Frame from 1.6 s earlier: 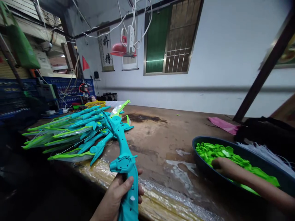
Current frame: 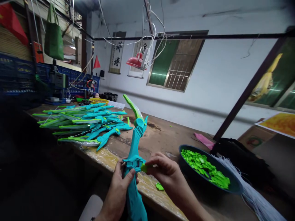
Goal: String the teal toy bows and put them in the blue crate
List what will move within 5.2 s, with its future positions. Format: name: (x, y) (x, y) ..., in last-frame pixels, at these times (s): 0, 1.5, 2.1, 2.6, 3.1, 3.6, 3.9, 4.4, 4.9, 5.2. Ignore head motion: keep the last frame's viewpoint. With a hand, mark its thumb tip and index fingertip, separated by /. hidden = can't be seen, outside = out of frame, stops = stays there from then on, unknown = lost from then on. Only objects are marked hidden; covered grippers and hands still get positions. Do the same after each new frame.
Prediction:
teal and green toy bow: (134, 163) (120, 160) (117, 179) (122, 196) (125, 212) outside outside outside outside outside
green plastic cap: (144, 168) (117, 162) hidden hidden hidden hidden hidden hidden hidden hidden
green plastic cap: (159, 187) (159, 187) (153, 174) (137, 186) (132, 213) outside outside outside outside outside
left hand: (135, 166)/(129, 160) (117, 159)/(121, 163) (110, 172)/(123, 169) (109, 191)/(120, 173) (122, 204)/(127, 190) outside/(133, 218) outside/(134, 218) outside/(134, 219) outside outside
right hand: (145, 170)/(146, 169) (147, 162)/(148, 161) (153, 176)/(151, 174) (137, 188)/(135, 179) (135, 213)/(130, 206) outside outside outside outside/(141, 209) outside/(139, 210)

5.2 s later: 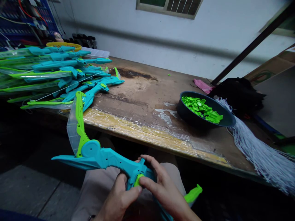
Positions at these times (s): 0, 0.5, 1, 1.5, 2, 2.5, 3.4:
green plastic cap: (138, 180) (137, 179) (139, 187) (139, 184) (137, 184) (137, 183) (133, 183)
left hand: (139, 184)/(136, 163) (141, 184)/(140, 165) (143, 198)/(143, 175) (138, 199)/(142, 173) (138, 194)/(140, 178) (139, 189)/(138, 176) (134, 185)/(137, 172)
right hand: (140, 178)/(140, 157) (143, 177)/(139, 179) (141, 182)/(142, 186) (143, 176)/(142, 179) (143, 176)/(141, 180) (140, 178)/(141, 162) (140, 185)/(134, 178)

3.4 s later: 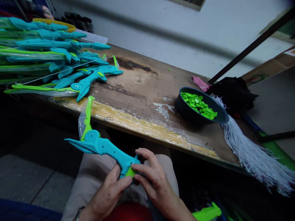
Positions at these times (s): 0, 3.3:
teal and green toy bow: (128, 165) (129, 172)
left hand: (131, 174)/(134, 162) (190, 207)/(188, 206)
right hand: (138, 174)/(132, 167) (240, 163)/(231, 159)

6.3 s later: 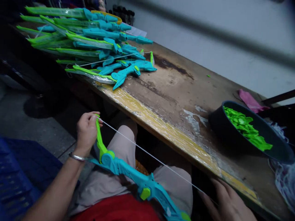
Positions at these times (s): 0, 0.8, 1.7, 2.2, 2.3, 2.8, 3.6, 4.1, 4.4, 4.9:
teal and green toy bow: (147, 186) (111, 155) (112, 154) (113, 154) (113, 153) (113, 155) (115, 153) stops
white bow string: (150, 155) (106, 123) (104, 129) (107, 128) (107, 128) (99, 136) (107, 132) (111, 130) (123, 145) (127, 147)
left hand: (99, 115)/(100, 116) (88, 123)/(93, 121) (92, 126)/(99, 128) (96, 125)/(102, 127) (96, 125)/(102, 127) (91, 128)/(97, 129) (106, 127)/(111, 126) (111, 129)/(113, 135) (114, 131)/(116, 135) (116, 132)/(117, 136)
right hand: (203, 186)/(207, 179) (108, 122)/(110, 126) (105, 128)/(104, 132) (108, 125)/(107, 131) (109, 124)/(108, 130) (105, 132)/(103, 138) (114, 119)/(111, 129) (112, 130)/(110, 138) (115, 130)/(112, 132) (115, 133)/(111, 138)

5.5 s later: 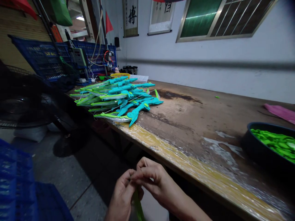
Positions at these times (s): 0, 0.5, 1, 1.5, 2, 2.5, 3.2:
teal and green toy bow: (138, 207) (139, 206) (140, 209) (143, 210) (144, 213) (145, 216) (146, 220)
white bow string: (132, 179) (152, 194) (142, 178) (146, 178) (146, 183) (146, 182) (144, 185)
left hand: (139, 176)/(141, 181) (140, 175)/(142, 180) (141, 174)/(142, 182) (144, 177)/(145, 184) (145, 178)/(146, 188) (144, 178)/(146, 188) (143, 182)/(145, 190)
right hand: (133, 177)/(130, 184) (135, 171)/(134, 167) (147, 180)/(142, 183) (148, 184)/(144, 182) (146, 179)/(147, 187) (149, 180)/(148, 189) (148, 182)/(145, 191)

